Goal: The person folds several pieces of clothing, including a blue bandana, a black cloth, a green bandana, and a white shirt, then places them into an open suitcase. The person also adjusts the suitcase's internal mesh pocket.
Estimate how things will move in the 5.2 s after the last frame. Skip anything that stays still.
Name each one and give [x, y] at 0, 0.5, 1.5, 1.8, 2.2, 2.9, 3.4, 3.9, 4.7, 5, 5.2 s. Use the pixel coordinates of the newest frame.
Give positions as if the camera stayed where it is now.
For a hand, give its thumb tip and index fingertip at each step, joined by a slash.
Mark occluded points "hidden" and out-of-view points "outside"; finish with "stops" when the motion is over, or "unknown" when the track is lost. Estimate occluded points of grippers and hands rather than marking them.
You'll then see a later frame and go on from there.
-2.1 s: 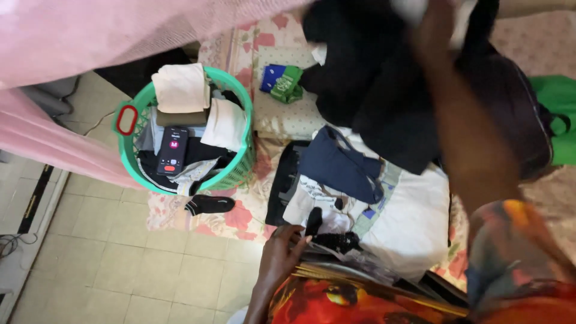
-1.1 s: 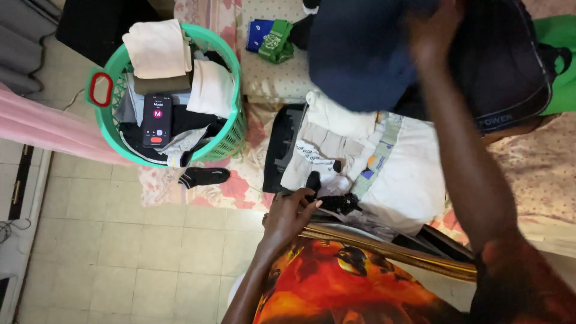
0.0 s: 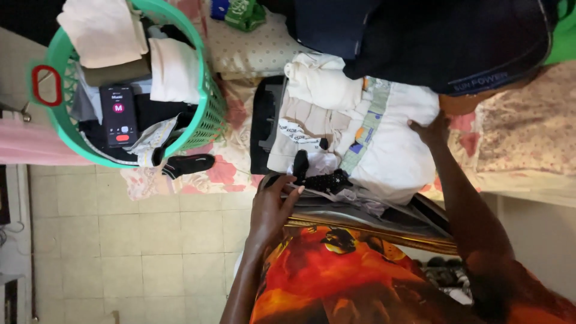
white patterned sock: [299, 135] [299, 135] [295, 140] [294, 134] [271, 157] [241, 145] stops
black dotted socks: [321, 180] [321, 180] [321, 180] [321, 180] [321, 180] [346, 96] stops
white apron with straps: [362, 199] [362, 199] [362, 199] [362, 199] [362, 199] [362, 199] [354, 210] [366, 213] [350, 179] [343, 183] [334, 185]
open gold-trimmed suitcase: [353, 178] [349, 181] [352, 179] [352, 179] [352, 179] [352, 179] [348, 186] [362, 189] [356, 192] stops
left hand: [304, 189]/[296, 180] [313, 189]/[306, 180] [290, 189]/[291, 184] [277, 171]/[277, 163] [274, 166]/[270, 148] [274, 177]/[273, 168] [282, 237]/[287, 223] [308, 228]/[308, 211] [230, 149]/[233, 140] [206, 164]/[211, 151] [201, 147]/[206, 141]
right hand: [408, 122]/[444, 110] [405, 130]/[438, 123] [315, 164]/[308, 159] [310, 150]/[307, 145] [315, 154]/[310, 150] [352, 150]/[355, 133] [355, 198]/[351, 195] [361, 224]/[352, 220] [456, 185]/[452, 148] [459, 146]/[467, 133] [458, 128]/[473, 117]

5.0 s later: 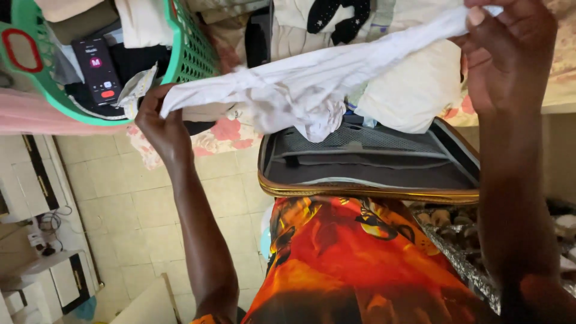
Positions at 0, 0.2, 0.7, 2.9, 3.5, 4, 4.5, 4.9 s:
white apron with straps: [306, 76] [300, 92] [301, 82] [245, 55] [336, 45] [331, 46] stops
small white cloth cap: [320, 122] [320, 122] [320, 122] [320, 122] [320, 122] [307, 147] [316, 112] [305, 118]
left hand: [177, 104]/[178, 88] [162, 81]/[168, 74] [174, 57]/[193, 34] [156, 56]/[156, 41] [248, 88]/[248, 81] [296, 151]/[296, 118] [279, 119]/[277, 103] [282, 78]/[292, 82]
right hand: [467, 18]/outside outside [462, 17]/outside outside [352, 122]/[340, 114] [313, 146]/[308, 139] [369, 91]/[361, 83] [334, 123]/[345, 76]

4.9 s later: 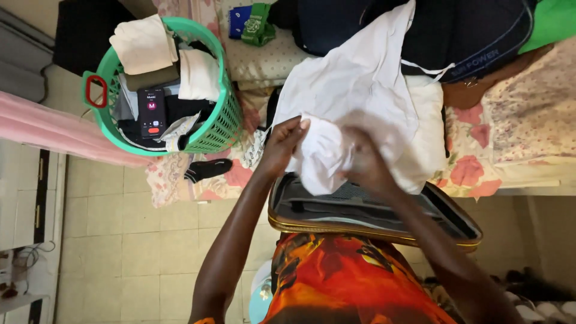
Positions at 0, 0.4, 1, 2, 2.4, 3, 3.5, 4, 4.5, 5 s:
white apron with straps: [353, 95] [353, 95] [353, 95] [370, 105] [356, 117] [364, 134] [329, 126] [315, 104] [320, 106] [305, 125]
small white cloth cap: [320, 155] [327, 147] [362, 136] [362, 136] [362, 136] [338, 161] hidden hidden hidden hidden
left hand: [302, 127]/[310, 130] [273, 123]/[272, 121] [298, 163]/[296, 153] [386, 201]/[380, 156] [395, 195]/[386, 192] [361, 214]/[368, 205] [279, 169]/[280, 173] [309, 168]/[299, 140] [307, 145]/[291, 132] [282, 109]/[296, 113]
right hand: [341, 166]/[352, 130] [367, 138]/[363, 136] [383, 156]/[380, 135] [406, 178]/[401, 172] [410, 109]/[417, 102] [451, 89]/[455, 89] [403, 41]/[408, 37] [347, 133]/[348, 138] [322, 134]/[331, 127] [332, 131]/[331, 108]

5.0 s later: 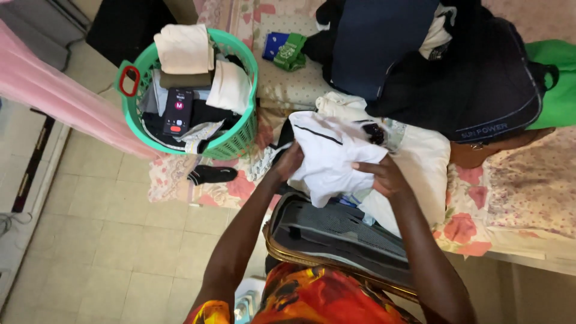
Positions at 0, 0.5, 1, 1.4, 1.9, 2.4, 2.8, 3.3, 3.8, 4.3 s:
white apron with straps: [331, 157] [351, 150] [351, 139] [375, 165] [377, 110] [354, 166] [353, 161] [352, 164] [341, 187] [335, 165]
left hand: [302, 135]/[313, 141] [341, 144]/[339, 120] [326, 116]/[300, 124] [369, 177]/[383, 126] [348, 103]/[358, 97] [331, 198]/[323, 199] [324, 174]/[327, 166] [343, 191]/[344, 185] [346, 177]/[344, 175] [338, 128]/[334, 127]
right hand: [350, 166]/[352, 145] [385, 138]/[397, 118] [396, 136]/[402, 126] [379, 145]/[378, 131] [423, 116]/[425, 107] [378, 210]/[373, 203] [377, 185]/[376, 173] [362, 202]/[361, 178] [361, 196]/[368, 160] [366, 179]/[363, 171]

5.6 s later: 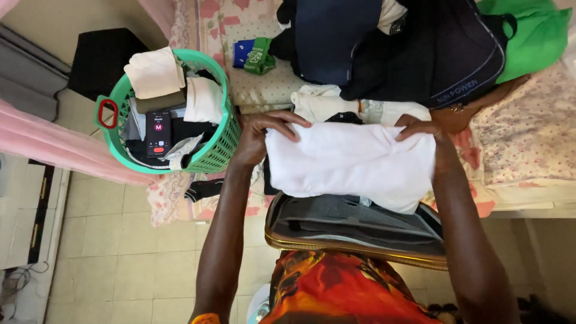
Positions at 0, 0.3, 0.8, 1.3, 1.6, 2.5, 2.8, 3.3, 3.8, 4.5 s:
white apron with straps: [349, 160] [353, 142] [348, 142] [338, 170] [312, 181] [328, 179] [323, 179] [308, 162] [329, 196] [311, 166]
left hand: [295, 135]/[296, 138] [288, 116]/[287, 119] [305, 134]/[296, 115] [320, 169]/[338, 155] [303, 149]/[301, 127] [308, 156]/[317, 143] [311, 154]/[312, 147] [299, 148]/[295, 141] [328, 196]/[325, 175] [291, 162]/[286, 153]
right hand: [409, 136]/[400, 129] [413, 131]/[406, 137] [395, 139]/[386, 137] [342, 192]/[334, 147] [325, 208]/[318, 172] [322, 167]/[323, 148] [319, 171]/[319, 142] [337, 170]/[343, 137] [330, 196]/[323, 168] [368, 143]/[371, 130]

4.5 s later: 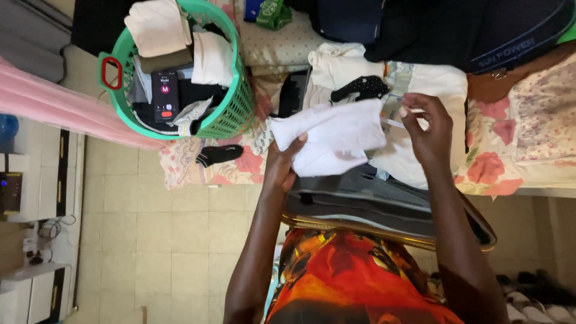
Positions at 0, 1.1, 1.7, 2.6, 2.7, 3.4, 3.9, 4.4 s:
white apron with straps: [329, 137] [350, 134] [366, 149] [352, 139] [350, 137] [343, 137] [335, 123] [343, 137]
left hand: [308, 133]/[302, 122] [338, 146]/[348, 135] [361, 148]/[362, 139] [357, 140]/[351, 118] [355, 138]/[347, 116] [325, 124]/[337, 122] [342, 134]/[333, 108] [339, 156]/[333, 118]
right hand: [396, 113]/[401, 98] [349, 156]/[358, 126] [374, 137]/[369, 117] [357, 151]/[352, 110] [355, 147]/[353, 112] [361, 127]/[346, 116] [337, 148]/[327, 102] [351, 149]/[339, 128]

